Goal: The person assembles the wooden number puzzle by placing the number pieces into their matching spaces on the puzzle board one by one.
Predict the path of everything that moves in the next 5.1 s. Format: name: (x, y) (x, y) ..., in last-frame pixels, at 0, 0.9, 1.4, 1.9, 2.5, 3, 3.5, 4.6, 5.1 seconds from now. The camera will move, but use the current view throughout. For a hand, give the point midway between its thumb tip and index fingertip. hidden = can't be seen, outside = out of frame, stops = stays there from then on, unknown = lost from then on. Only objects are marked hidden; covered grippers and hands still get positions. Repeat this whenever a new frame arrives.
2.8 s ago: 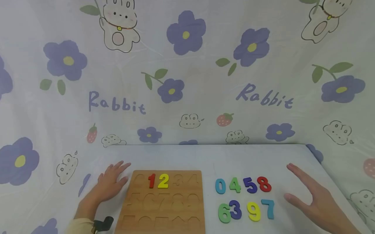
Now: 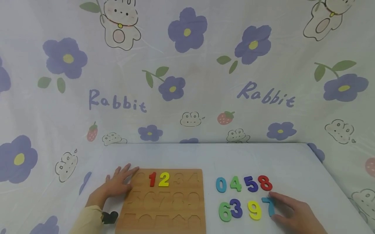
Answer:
light blue number 7 piece: (270, 206) (240, 187) (205, 183) (178, 189) (166, 196) (163, 199) stops
right hand: (264, 197) (238, 180) (206, 175) (180, 180) (169, 188) (166, 192) (171, 186) (231, 196) (248, 199)

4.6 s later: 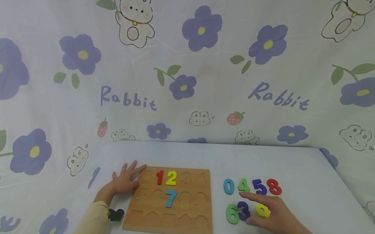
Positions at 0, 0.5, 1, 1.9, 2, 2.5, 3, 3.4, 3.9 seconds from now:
yellow number 9 piece: (262, 211) (262, 211) (262, 211) (263, 212) (263, 210) (251, 204) (233, 199) (222, 195) (209, 193)
right hand: (240, 198) (257, 202) (257, 205) (258, 203) (258, 201) (248, 196) (231, 192) (221, 187) (210, 185)

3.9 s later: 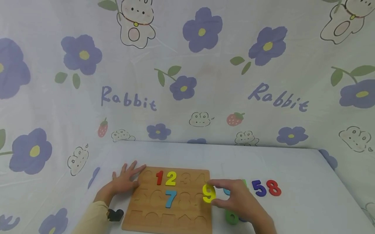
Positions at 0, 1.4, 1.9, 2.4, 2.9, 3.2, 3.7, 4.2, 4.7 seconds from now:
yellow number 9 piece: (209, 193) (200, 201) stops
purple number 3 piece: (243, 219) (243, 219) (243, 219) (243, 219) (243, 219) (243, 219) (243, 219) (243, 219) (243, 211)
right hand: (209, 185) (200, 193) (206, 189) (223, 190) (239, 196) (245, 200) (243, 202) (240, 203) (240, 202)

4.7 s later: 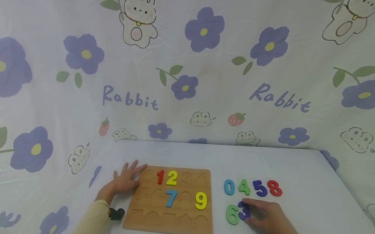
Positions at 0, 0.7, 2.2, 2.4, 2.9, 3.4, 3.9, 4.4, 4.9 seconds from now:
purple number 3 piece: (244, 211) (244, 193) (189, 177) (189, 177) (187, 178) stops
right hand: (241, 202) (242, 186) (192, 170) (191, 170) (188, 172) (193, 172) (212, 178) (231, 192) (239, 201)

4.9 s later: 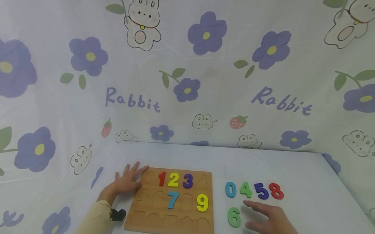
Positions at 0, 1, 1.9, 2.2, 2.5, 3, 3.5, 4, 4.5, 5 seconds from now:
green number 6 piece: (234, 217) (234, 216) (230, 206) (214, 195) (195, 188) (173, 187) (160, 193) (157, 198) stops
right hand: (240, 204) (231, 207) (229, 197) (214, 186) (197, 180) (176, 180) (164, 186) (161, 190) (160, 192) (167, 187)

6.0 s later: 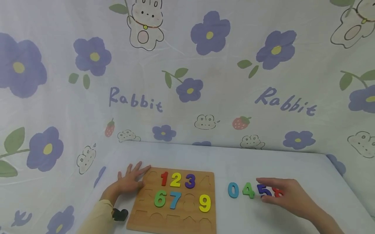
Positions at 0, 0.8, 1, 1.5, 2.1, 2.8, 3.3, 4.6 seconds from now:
red number 8 piece: (278, 192) (278, 192) (278, 192) (278, 190) (280, 189) (255, 192) (227, 189) (191, 201)
right hand: (254, 183) (277, 184) (275, 184) (272, 184) (273, 183) (251, 184) (226, 180) (191, 193)

